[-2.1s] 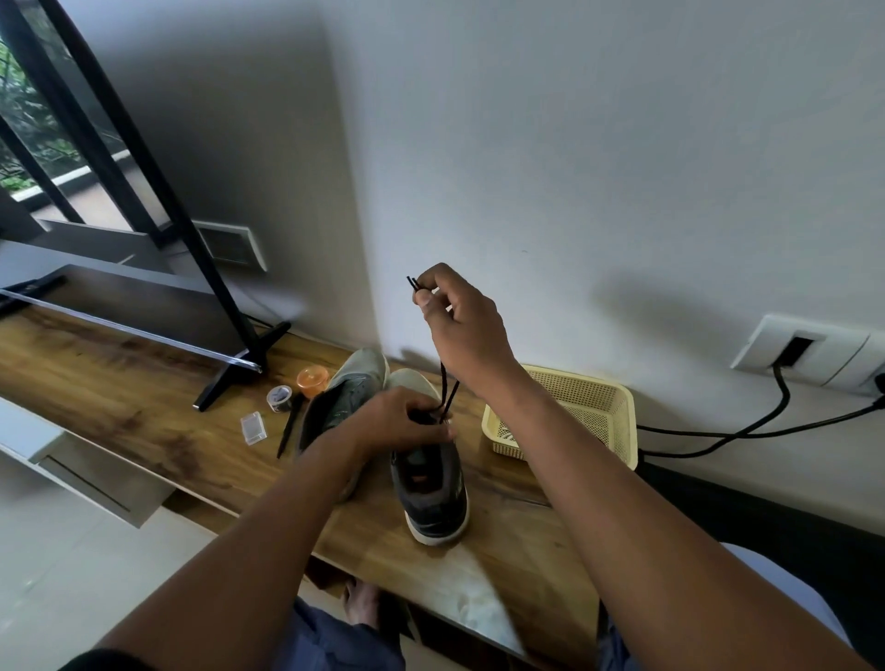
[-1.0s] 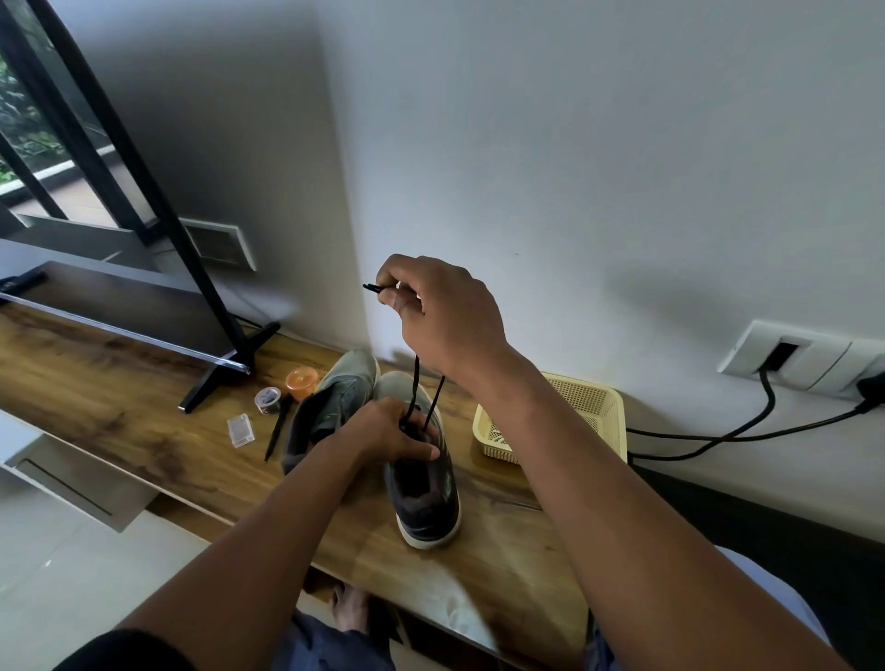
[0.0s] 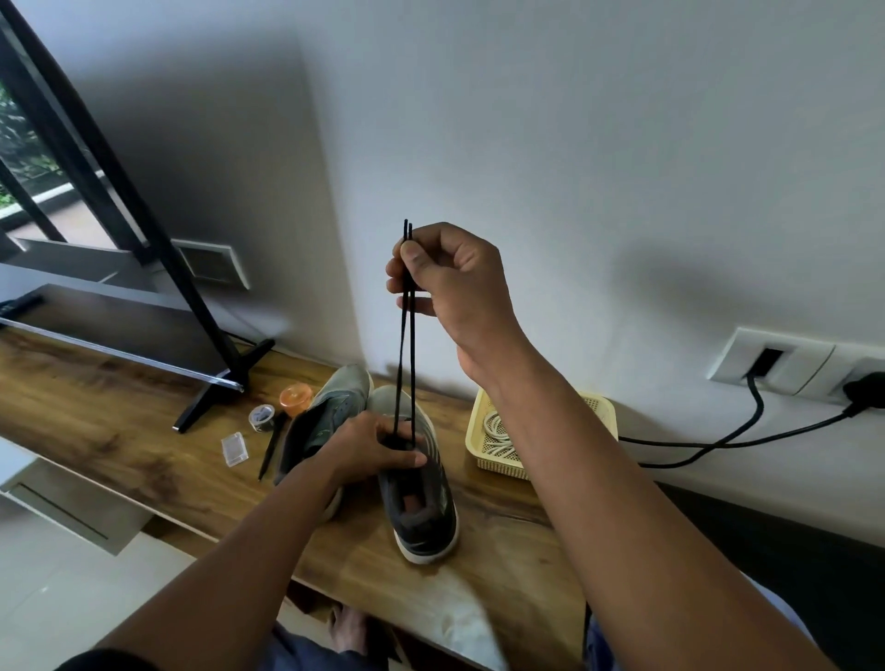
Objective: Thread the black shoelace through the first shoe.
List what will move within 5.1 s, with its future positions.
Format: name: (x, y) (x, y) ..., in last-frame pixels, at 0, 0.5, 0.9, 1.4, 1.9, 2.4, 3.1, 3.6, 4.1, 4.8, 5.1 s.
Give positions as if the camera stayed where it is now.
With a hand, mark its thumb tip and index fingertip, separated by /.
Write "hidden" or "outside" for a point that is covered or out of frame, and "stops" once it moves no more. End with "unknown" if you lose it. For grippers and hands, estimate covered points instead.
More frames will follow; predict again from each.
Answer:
black shoelace: (409, 360) (405, 368) (395, 356) (404, 352) (418, 361) (397, 372) (412, 356) (434, 386) (438, 389) (441, 422) (448, 426)
left hand: (424, 463)/(424, 440) (417, 480)/(405, 413) (415, 469)/(405, 422) (414, 460)/(407, 420) (428, 456)/(425, 445) (425, 460)/(422, 443) (419, 383)/(428, 355) (388, 303)/(393, 295) (390, 308)/(390, 293) (409, 430)/(392, 432) (424, 451)/(409, 442)
right hand: (412, 258)/(403, 261) (391, 278)/(385, 285) (384, 268)/(376, 274) (402, 263)/(390, 265) (399, 268)/(395, 275) (381, 293)/(374, 297) (420, 265)/(410, 268) (404, 300)/(399, 306) (402, 300)/(403, 298) (426, 326)/(429, 330) (429, 345)/(431, 349)

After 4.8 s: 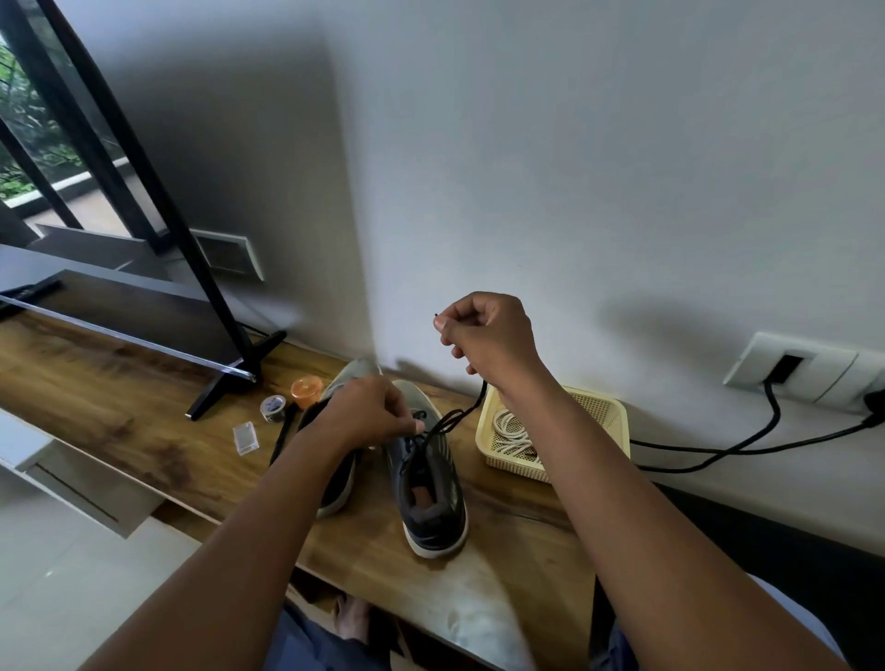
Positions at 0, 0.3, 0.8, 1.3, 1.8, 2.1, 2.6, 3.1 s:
black shoelace: (454, 418) (460, 422) (439, 407) (426, 409) (428, 405) (438, 401) (441, 403) (444, 406)
left hand: (420, 425)/(404, 427) (434, 447)/(420, 437) (414, 358)/(411, 354) (396, 362)/(400, 359) (385, 333)/(397, 329) (417, 334)/(412, 322) (410, 331)/(406, 325) (408, 332)/(407, 327)
right hand: (442, 322)/(445, 326) (444, 340)/(446, 345) (425, 339)/(430, 342) (393, 362)/(394, 359) (415, 335)/(415, 333) (428, 326)/(427, 325) (426, 320)/(426, 321) (419, 332)/(416, 328)

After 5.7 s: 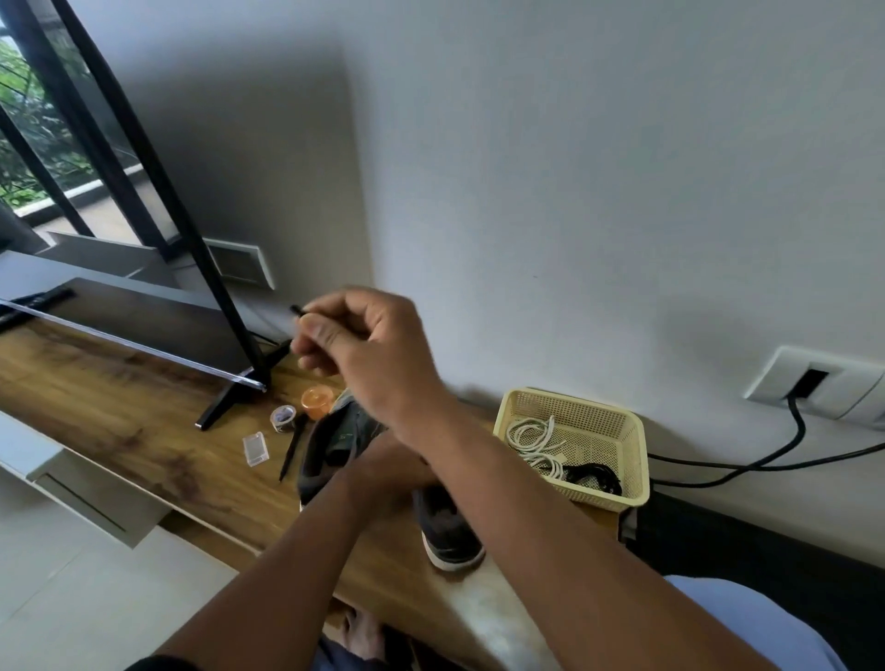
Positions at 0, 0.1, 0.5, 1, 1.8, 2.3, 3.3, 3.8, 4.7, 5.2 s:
black shoelace: (299, 311) (404, 414) (433, 416) (426, 397) (424, 415) (459, 483) (430, 448) (432, 445) (412, 434) (414, 437)
gray sneaker with black lace: hidden (448, 495) (449, 492) (449, 493) (436, 488) (438, 484) (437, 481) (434, 480) (428, 483) (427, 486)
right hand: (313, 328)/(305, 329) (350, 308)/(344, 311) (369, 306)/(363, 308) (388, 300)/(379, 300) (415, 346)/(409, 357) (475, 441)/(485, 449) (448, 446)/(450, 450) (457, 452)/(457, 451) (426, 456)/(422, 452) (428, 455)/(424, 450)

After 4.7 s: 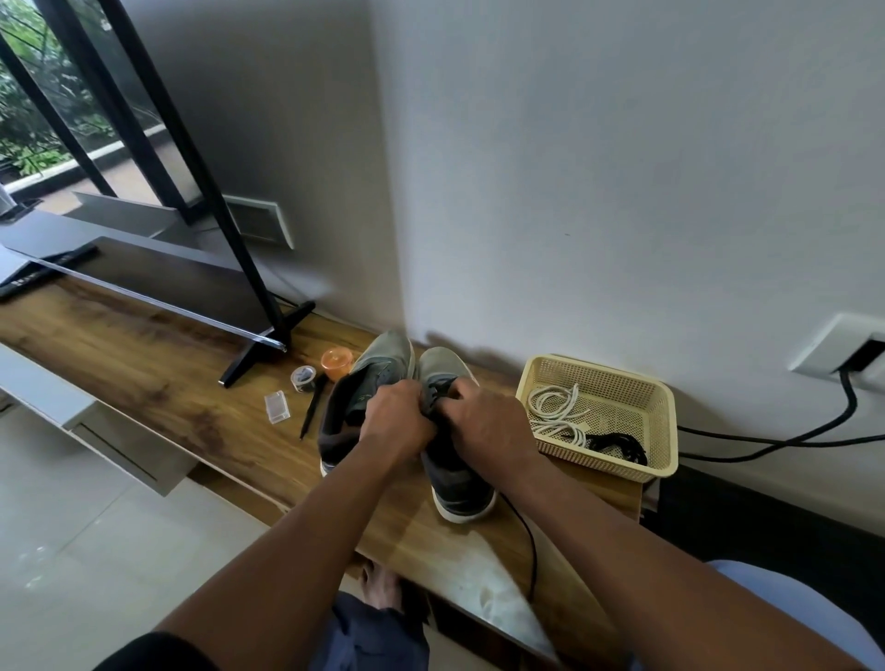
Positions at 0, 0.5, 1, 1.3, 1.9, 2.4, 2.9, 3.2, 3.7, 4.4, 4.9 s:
black shoelace: (433, 397) (435, 400) (439, 405) (449, 406) (446, 412) (456, 407) (456, 397) (455, 404) (456, 402) (446, 399) (467, 373)
left hand: (422, 421)/(424, 416) (426, 425)/(426, 413) (426, 420)/(418, 417) (427, 421)/(420, 420) (414, 425)/(414, 430) (442, 407)/(435, 385) (422, 403)/(433, 407) (431, 391)/(430, 400) (442, 412)/(441, 409) (425, 399)/(434, 391) (456, 319)/(477, 348)
right hand: (447, 419)/(442, 415) (448, 419)/(444, 414) (458, 405)/(457, 397) (463, 417)/(474, 413) (479, 418)/(489, 422) (472, 427)/(477, 447) (465, 386)/(491, 414) (476, 402)/(498, 426) (455, 421)/(484, 421) (443, 415)/(465, 419) (462, 306)/(459, 331)

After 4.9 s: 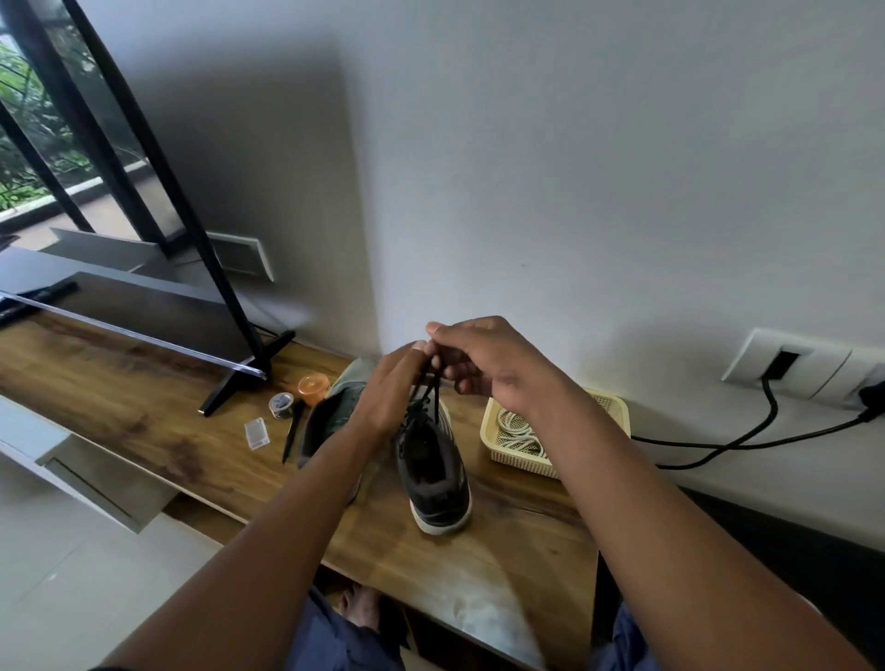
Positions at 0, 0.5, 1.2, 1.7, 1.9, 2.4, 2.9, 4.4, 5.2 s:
black shoelace: (434, 390) (439, 378) (389, 387) (376, 400) (373, 405) (374, 411) (399, 412) (427, 388) (435, 388)
gray sneaker with black lace: (431, 459) (431, 459) (431, 459) (431, 459) (412, 458) (414, 458) stops
left hand: (423, 342)/(443, 368) (433, 338)/(435, 360) (384, 316)/(401, 311) (351, 306)/(367, 305) (350, 309)/(366, 306) (359, 319)/(371, 310) (371, 321)/(387, 327) (409, 324)/(414, 317) (429, 432)/(428, 418)
right hand: (427, 330)/(425, 352) (445, 318)/(428, 322) (405, 374)/(399, 379) (437, 442)/(434, 436) (418, 469)/(423, 455) (374, 432)/(418, 457) (410, 352)/(402, 351) (418, 333)/(413, 342) (412, 334)/(407, 342)

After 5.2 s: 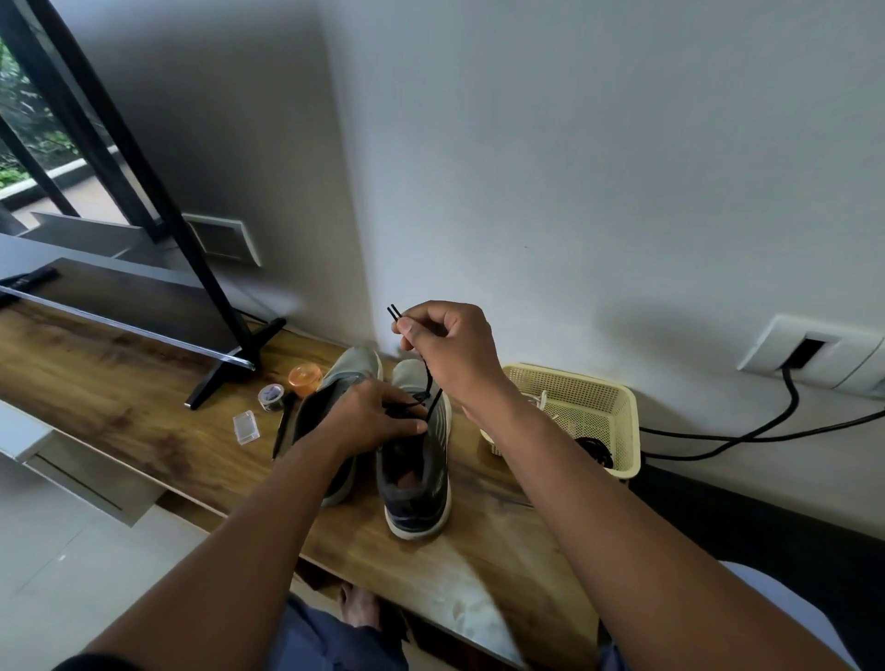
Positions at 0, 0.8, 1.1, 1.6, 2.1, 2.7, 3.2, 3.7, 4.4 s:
black shoelace: (430, 382) (433, 394) (430, 397) (422, 363) (424, 340) (419, 335) (404, 337) (368, 345) (402, 338)
left hand: (425, 427)/(424, 412) (423, 425)/(418, 424) (419, 427)/(415, 427) (422, 423)/(416, 418) (423, 425)/(418, 419) (427, 422)/(421, 420) (428, 422)/(417, 422) (427, 416)/(406, 412) (433, 420)/(417, 421)
right hand: (405, 323)/(399, 333) (409, 324)/(402, 337) (402, 323)/(398, 336) (418, 291)/(405, 294) (427, 269)/(415, 268) (418, 256)/(405, 254) (390, 261)/(379, 257) (344, 273)/(334, 265) (381, 264)/(372, 260)

